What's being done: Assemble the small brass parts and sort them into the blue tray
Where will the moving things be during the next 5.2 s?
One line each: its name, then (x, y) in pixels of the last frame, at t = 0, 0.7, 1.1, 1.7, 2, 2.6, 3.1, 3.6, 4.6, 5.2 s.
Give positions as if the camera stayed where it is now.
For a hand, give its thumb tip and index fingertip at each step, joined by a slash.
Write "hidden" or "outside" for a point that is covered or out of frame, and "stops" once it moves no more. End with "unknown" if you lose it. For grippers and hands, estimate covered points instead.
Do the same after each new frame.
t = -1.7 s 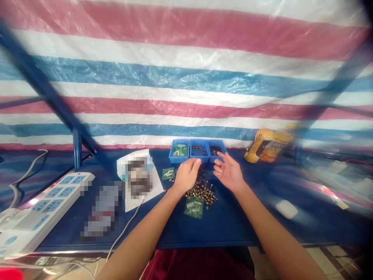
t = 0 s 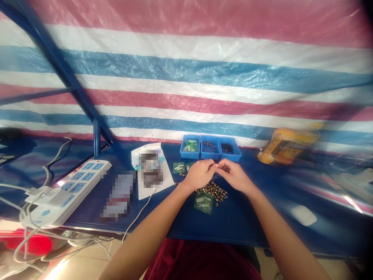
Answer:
small brass part: (217, 167) (216, 166) (222, 161) (233, 156) hidden hidden hidden hidden hidden hidden
small brass part: hidden hidden hidden hidden hidden (223, 191) (223, 181) (223, 173) (218, 162) (229, 163)
left hand: (217, 166)/(214, 172) (216, 163)/(214, 170) (213, 157)/(216, 166) (213, 157)/(214, 164) (213, 160)/(213, 165) (214, 162)/(214, 165) (213, 162)/(214, 165) (214, 162)/(215, 165) (218, 164)/(219, 166) (210, 155)/(212, 161)
right hand: (216, 170)/(218, 171) (216, 169)/(216, 163) (225, 161)/(223, 164) (232, 152)/(232, 157) (226, 170)/(228, 173) (224, 193)/(224, 190) (223, 181)/(225, 184) (225, 174)/(222, 173) (221, 163)/(219, 165) (229, 164)/(229, 164)

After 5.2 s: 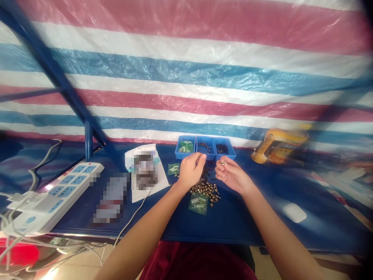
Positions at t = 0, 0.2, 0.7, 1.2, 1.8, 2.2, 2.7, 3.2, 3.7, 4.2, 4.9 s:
small brass part: hidden hidden hidden (213, 177) (212, 165) (212, 162) (222, 165) hidden hidden hidden hidden
left hand: (204, 156)/(206, 161) (203, 154)/(205, 160) (202, 154)/(204, 160) (204, 158)/(205, 162) (215, 166)/(214, 166) (211, 163)/(211, 163) (206, 157)/(209, 157) (199, 152)/(206, 159) (200, 153)/(205, 159) stops
right hand: (223, 164)/(223, 164) (224, 159)/(225, 166) (229, 153)/(227, 155) (215, 179)/(213, 177) (213, 167)/(213, 166) (215, 163)/(213, 165) (221, 162)/(219, 164) (227, 153)/(227, 154) (220, 153)/(218, 151) (220, 151)/(219, 151) (223, 152)/(221, 152)

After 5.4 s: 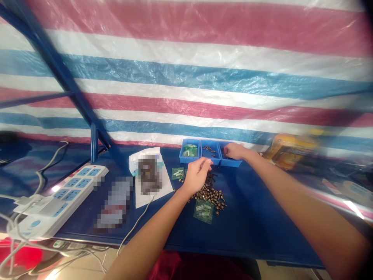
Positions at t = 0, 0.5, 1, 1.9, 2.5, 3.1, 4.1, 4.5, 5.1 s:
handful of small black parts: (226, 151) (227, 140) (229, 148) hidden hidden hidden hidden hidden hidden
small brass part: hidden hidden hidden hidden hidden (221, 190) (226, 173) (220, 170) (223, 169)
left hand: (210, 161)/(213, 166) (210, 161)/(214, 166) (212, 162)/(214, 167) (211, 166)/(213, 168) (215, 170)/(216, 172) (217, 174)/(220, 175) (223, 178)/(224, 173) (220, 175)/(221, 172) (213, 172)/(210, 168)
right hand: (228, 155)/(225, 155) (224, 142)/(224, 144) (232, 150)/(230, 152) (227, 189)/(220, 184) (227, 195)/(219, 191) (224, 196)/(220, 191) (229, 173)/(226, 174) (225, 170)/(222, 174) (225, 168)/(223, 170)

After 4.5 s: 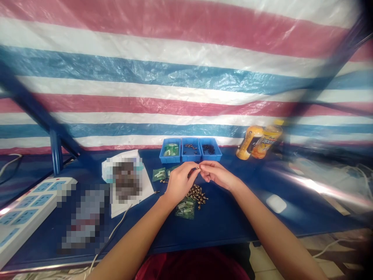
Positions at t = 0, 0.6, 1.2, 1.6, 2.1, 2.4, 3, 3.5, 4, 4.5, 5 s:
left hand: (198, 171)/(199, 168) (192, 170)/(189, 166) (188, 167)/(190, 167) (177, 168)/(180, 166) (180, 165)/(182, 167) (192, 170)/(196, 170) (188, 163)/(189, 166) (185, 165)/(187, 165) (188, 171)/(192, 172) (187, 169)/(191, 168) (192, 166)/(194, 171)
right hand: (202, 166)/(200, 170) (202, 164)/(201, 166) (202, 160)/(200, 161) (198, 167)/(197, 166) (197, 170)/(195, 170) (195, 171)/(192, 167) (198, 166)/(202, 177) (200, 168)/(197, 166) (193, 171)/(191, 171) (193, 170)/(192, 171) (192, 170)/(194, 168)

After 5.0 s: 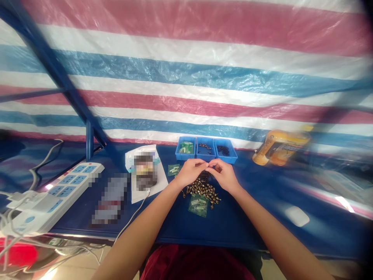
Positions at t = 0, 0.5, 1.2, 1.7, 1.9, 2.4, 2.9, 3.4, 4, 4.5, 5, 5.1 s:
left hand: (208, 164)/(209, 169) (210, 165)/(208, 164) (191, 147)/(201, 156) (192, 149)/(198, 156) (200, 163)/(201, 164) (199, 168)/(201, 170) (195, 159)/(199, 158) (197, 164)/(200, 164) (207, 166)/(209, 165) (210, 165)/(211, 166) (205, 160)/(206, 158) (204, 159)/(205, 162)
right hand: (207, 168)/(209, 167) (212, 161)/(211, 170) (215, 164)/(215, 168) (217, 159)/(215, 157) (211, 167)/(209, 166) (203, 167)/(202, 169) (211, 149)/(210, 144) (215, 171)/(214, 171) (214, 161)/(214, 161) (213, 162)/(213, 167) (218, 162)/(217, 163) (218, 162)/(218, 163)

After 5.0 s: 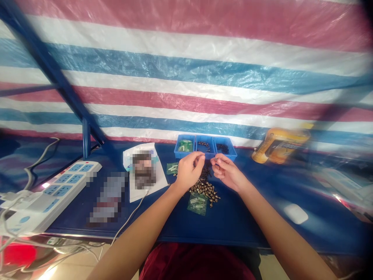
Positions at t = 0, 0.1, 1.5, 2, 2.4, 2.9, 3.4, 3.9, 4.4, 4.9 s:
small brass part: hidden hidden hidden (212, 182) (214, 172) (212, 167) stops
left hand: (204, 158)/(205, 156) (203, 157)/(204, 161) (205, 168)/(206, 168) (205, 168)/(206, 168) (208, 168)/(209, 168) (209, 168)/(211, 169) (210, 167)/(212, 168) (210, 167)/(212, 170) (212, 168)/(212, 171) (210, 165)/(211, 169)
right hand: (217, 161)/(216, 161) (217, 160)/(217, 162) (212, 186)/(216, 186) (215, 184)/(214, 184) (218, 171)/(214, 174) (213, 169)/(213, 168) (213, 168)/(215, 169) (214, 167)/(215, 167) (213, 166)/(213, 166) (211, 167)/(216, 168)

